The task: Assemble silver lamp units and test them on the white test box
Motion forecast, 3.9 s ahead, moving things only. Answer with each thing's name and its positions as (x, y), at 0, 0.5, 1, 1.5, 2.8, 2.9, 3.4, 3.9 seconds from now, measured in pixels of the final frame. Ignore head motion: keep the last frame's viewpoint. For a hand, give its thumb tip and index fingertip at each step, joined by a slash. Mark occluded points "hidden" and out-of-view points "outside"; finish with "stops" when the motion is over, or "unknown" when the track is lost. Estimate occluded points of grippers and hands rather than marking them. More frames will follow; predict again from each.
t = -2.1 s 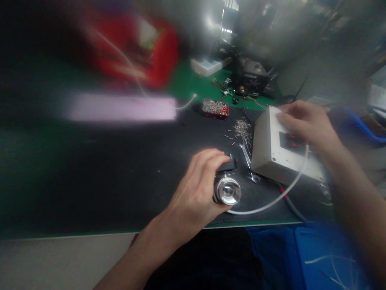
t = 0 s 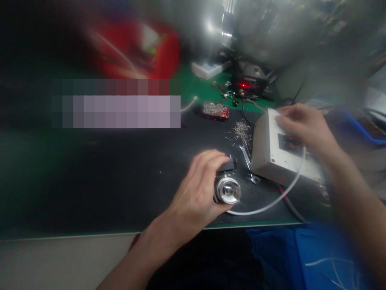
silver metal unit with black housing and white cable: (228, 185) (228, 186) (227, 186) (228, 186) (224, 176) stops
left hand: (230, 195)/(231, 160) (231, 196)/(230, 160) (232, 197)/(230, 161) (232, 197)/(230, 161) (227, 184)/(222, 156) (230, 185)/(224, 156) (301, 165)/(322, 158) (295, 155)/(319, 139)
right hand: (277, 120)/(281, 121) (277, 119)/(280, 119) (278, 119)/(280, 119) (277, 118)/(279, 118) (307, 184)/(292, 191) (290, 184)/(280, 192) (287, 183)/(279, 198) (294, 185)/(280, 197)

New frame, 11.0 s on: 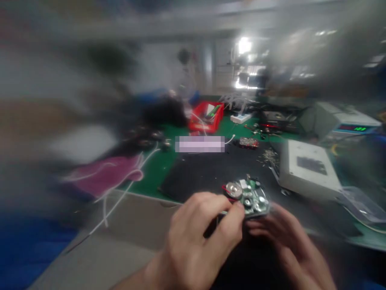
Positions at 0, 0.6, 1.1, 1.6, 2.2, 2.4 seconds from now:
open black housing with green circuit board and white cable: (246, 198) (296, 230) (300, 243) (305, 255) (281, 232) hidden
left hand: (229, 219)/(242, 207) (264, 231)/(273, 226) (268, 241)/(288, 240) (293, 279)/(280, 228) outside/(292, 194) unknown
right hand: (281, 243)/(276, 210) (292, 251)/(283, 207) (294, 269)/(282, 216) outside/(284, 218) (311, 273)/(271, 235) (338, 256)/(316, 234)

